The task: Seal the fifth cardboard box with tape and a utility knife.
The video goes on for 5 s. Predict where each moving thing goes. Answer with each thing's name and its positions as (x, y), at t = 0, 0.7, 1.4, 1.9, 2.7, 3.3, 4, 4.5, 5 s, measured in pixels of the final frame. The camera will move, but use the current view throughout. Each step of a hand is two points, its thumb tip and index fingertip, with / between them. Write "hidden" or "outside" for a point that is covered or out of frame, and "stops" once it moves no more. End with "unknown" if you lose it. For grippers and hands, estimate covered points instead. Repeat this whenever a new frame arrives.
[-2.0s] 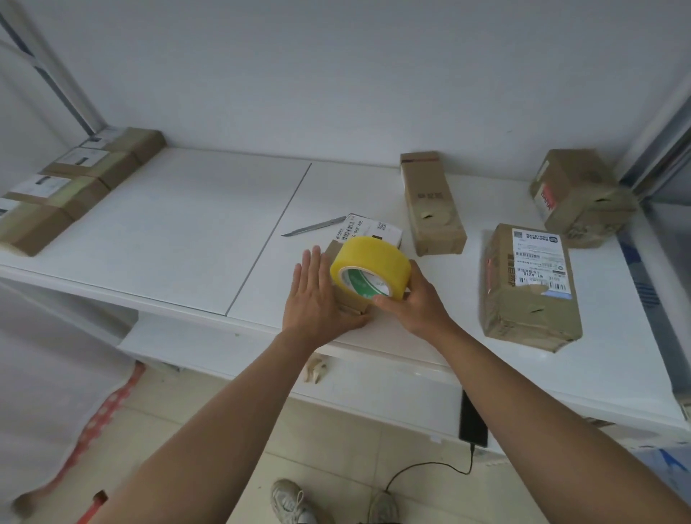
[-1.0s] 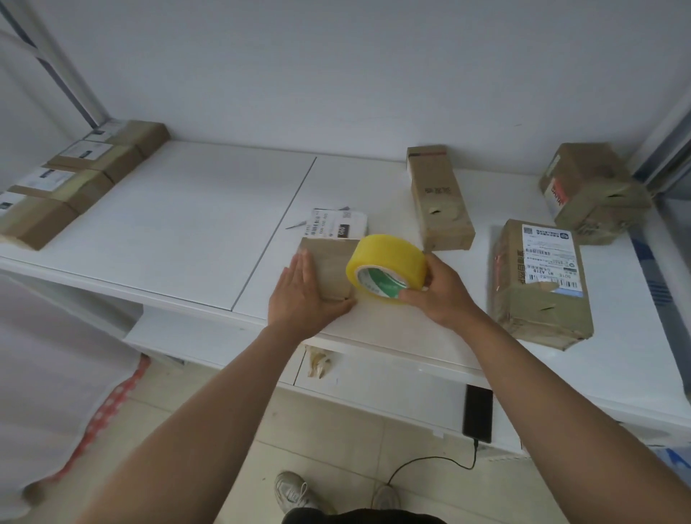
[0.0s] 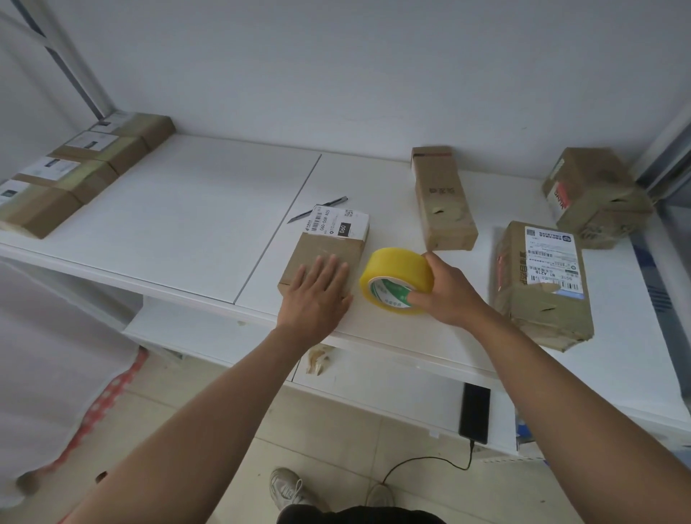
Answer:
small flat cardboard box with white label: (326, 252) (328, 251) (357, 248) (344, 237) (301, 250) (305, 246) (309, 242) (313, 254) (307, 252)
yellow roll of packing tape: (396, 281) (399, 283) (402, 284) (407, 256) (321, 221) (331, 224) (346, 231) (305, 225) (265, 234)
left hand: (348, 295)/(339, 271) (348, 292)/(326, 261) (355, 300)/(343, 250) (361, 271)/(332, 245) (290, 248)/(297, 224) (317, 268)/(302, 235) (317, 271)/(308, 235) (293, 263)/(297, 251) (260, 268)/(271, 258)
right hand: (407, 296)/(415, 274) (408, 300)/(417, 279) (409, 303)/(421, 280) (417, 271)/(424, 239) (325, 233)/(335, 195) (340, 248)/(354, 234) (351, 254)/(364, 235) (314, 249)/(331, 219) (275, 265)/(285, 233)

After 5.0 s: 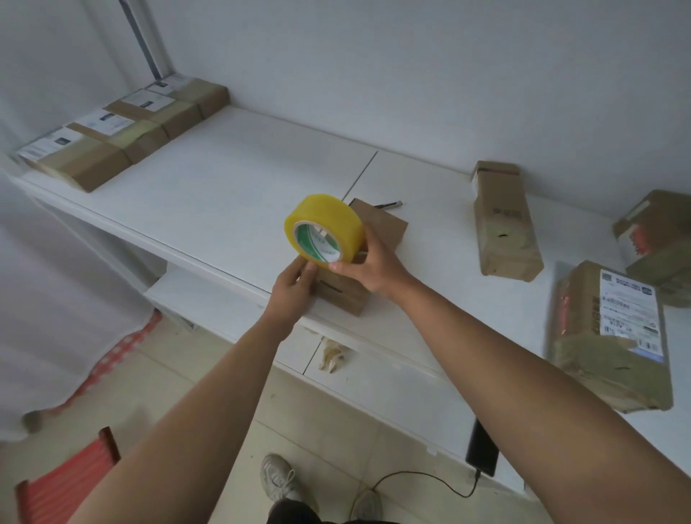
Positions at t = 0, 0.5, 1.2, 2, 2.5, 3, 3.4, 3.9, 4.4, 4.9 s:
yellow roll of packing tape: (324, 230) (339, 238) (346, 244) (376, 261) (384, 259) (408, 279) (428, 297) (426, 299) stops
left hand: (310, 263)/(323, 255) (341, 272)/(325, 255) (366, 305)/(308, 260) (373, 307)/(313, 258) (370, 306)/(311, 255) (373, 305)/(311, 255) (373, 307)/(319, 256) (374, 309)/(324, 258) (375, 305)/(348, 248) (376, 307)/(369, 268)
right hand: (330, 265)/(343, 232) (341, 271)/(354, 242) (352, 279)/(366, 247) (383, 297)/(394, 268) (385, 296)/(399, 270) (414, 311)/(430, 287) (443, 323)/(452, 299) (436, 324)/(449, 298) (430, 323)/(448, 297) (428, 325)/(450, 297)

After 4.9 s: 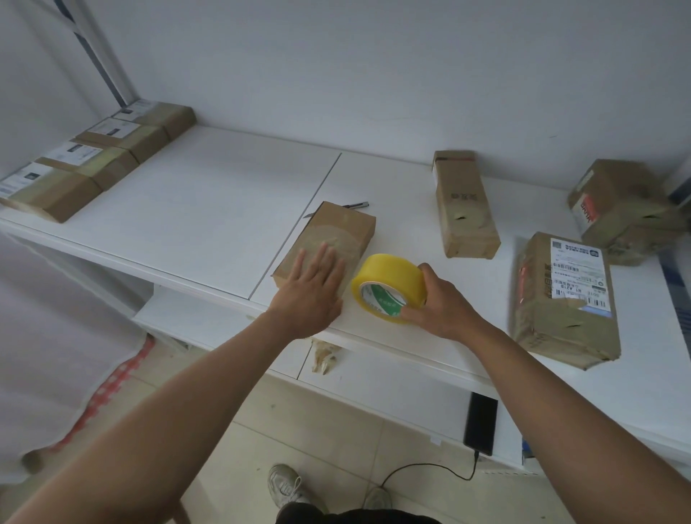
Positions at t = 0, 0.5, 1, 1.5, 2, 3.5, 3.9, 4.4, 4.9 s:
small flat cardboard box with white label: (327, 250) (325, 249) (320, 252) (304, 256) (276, 258) (275, 255) (275, 258) (282, 257) (281, 257)
yellow roll of packing tape: (388, 287) (390, 289) (427, 299) (449, 312) (455, 307) (418, 309) stops
slim metal utility knife: (345, 207) (345, 207) (345, 207) (345, 207) (345, 207) (327, 179) (352, 197) (334, 234) (324, 246)
left hand: (343, 299)/(336, 264) (344, 300)/(358, 252) (340, 298)/(350, 248) (320, 295)/(328, 249) (299, 297)/(300, 249) (304, 265)/(304, 246) (283, 260)/(290, 242) stops
right hand: (393, 309)/(410, 280) (391, 316)/(410, 283) (431, 312)/(440, 268) (463, 319)/(454, 276) (451, 312)/(435, 267) (334, 188)/(328, 179) (338, 205)/(333, 206) (323, 239)/(310, 254) (315, 245)/(305, 261)

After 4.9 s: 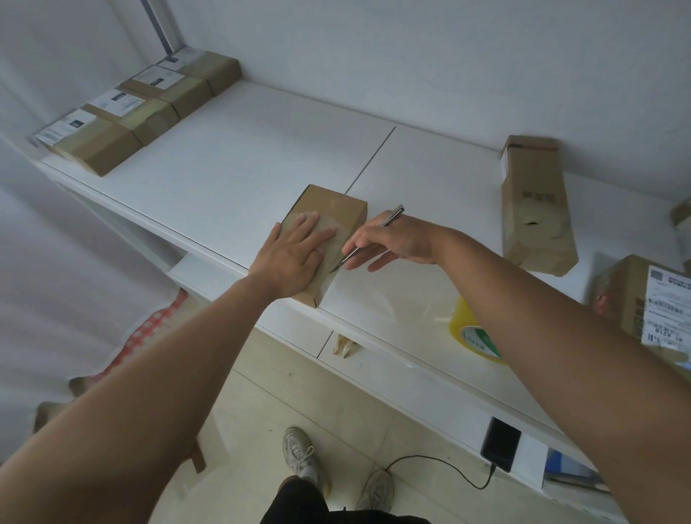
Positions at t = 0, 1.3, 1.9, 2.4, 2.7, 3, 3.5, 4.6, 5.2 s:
small flat cardboard box with white label: (317, 243) (314, 242) (299, 232) (297, 231) (296, 232) (298, 231) (294, 232) (288, 234) (288, 235)
slim metal utility knife: (367, 239) (356, 247) (357, 246) (345, 250) (375, 222) (413, 227) (408, 236) stops
left hand: (316, 245)/(330, 227) (325, 246)/(330, 227) (322, 248)/(314, 218) (318, 249)/(313, 216) (319, 250)/(314, 217) (317, 265)/(314, 218) (321, 249)/(315, 218) (265, 223)/(259, 220) (253, 220)/(260, 226)
right hand: (357, 237)/(343, 253) (351, 275)/(353, 256) (353, 269)/(353, 253) (339, 277)/(344, 256) (360, 236)/(370, 223) (400, 239)/(406, 227) (382, 214)/(387, 209) (283, 218)/(314, 198) (270, 215)/(310, 194)

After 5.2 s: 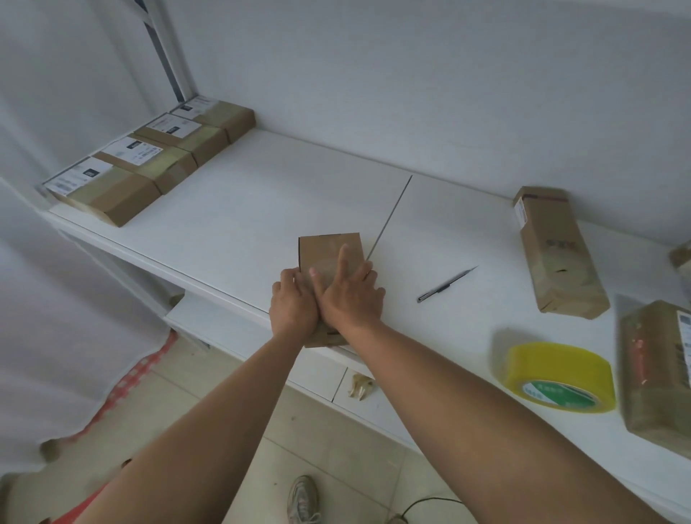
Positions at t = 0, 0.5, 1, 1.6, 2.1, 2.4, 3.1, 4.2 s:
small flat cardboard box with white label: (331, 287) (332, 288) (333, 288) (370, 262) (399, 286) (410, 299) (440, 336) (141, 320)
left hand: (297, 274)/(300, 278) (298, 274)/(299, 277) (303, 275)/(302, 283) (375, 260)/(358, 246) (346, 292)/(416, 291) (384, 299)/(443, 291) (443, 335)/(385, 305) (87, 344)/(114, 308)
right hand: (316, 269)/(351, 245) (337, 262)/(358, 241) (351, 259)/(366, 241) (418, 229)/(399, 249) (447, 259)/(424, 263) (466, 275)/(400, 265) (531, 297)/(453, 308) (194, 320)/(193, 335)

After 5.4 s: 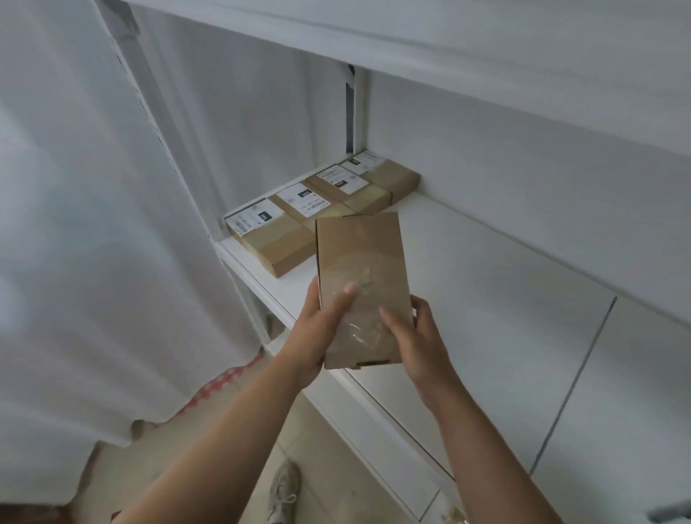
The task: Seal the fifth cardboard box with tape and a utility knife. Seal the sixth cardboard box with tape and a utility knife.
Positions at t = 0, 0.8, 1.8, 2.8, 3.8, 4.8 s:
small flat cardboard box with white label: (364, 290) (255, 223) (283, 198) (383, 245) (414, 207) (423, 200)
left hand: (352, 284)/(343, 277) (281, 229)/(282, 225) (287, 207)/(309, 220) (358, 259)/(360, 268) (332, 265)/(341, 267) (367, 271)/(366, 277)
right hand: (382, 307)/(394, 295) (280, 267)/(311, 244) (321, 240)/(354, 228) (417, 278)/(427, 284) (393, 242)/(419, 223) (442, 313)/(440, 308)

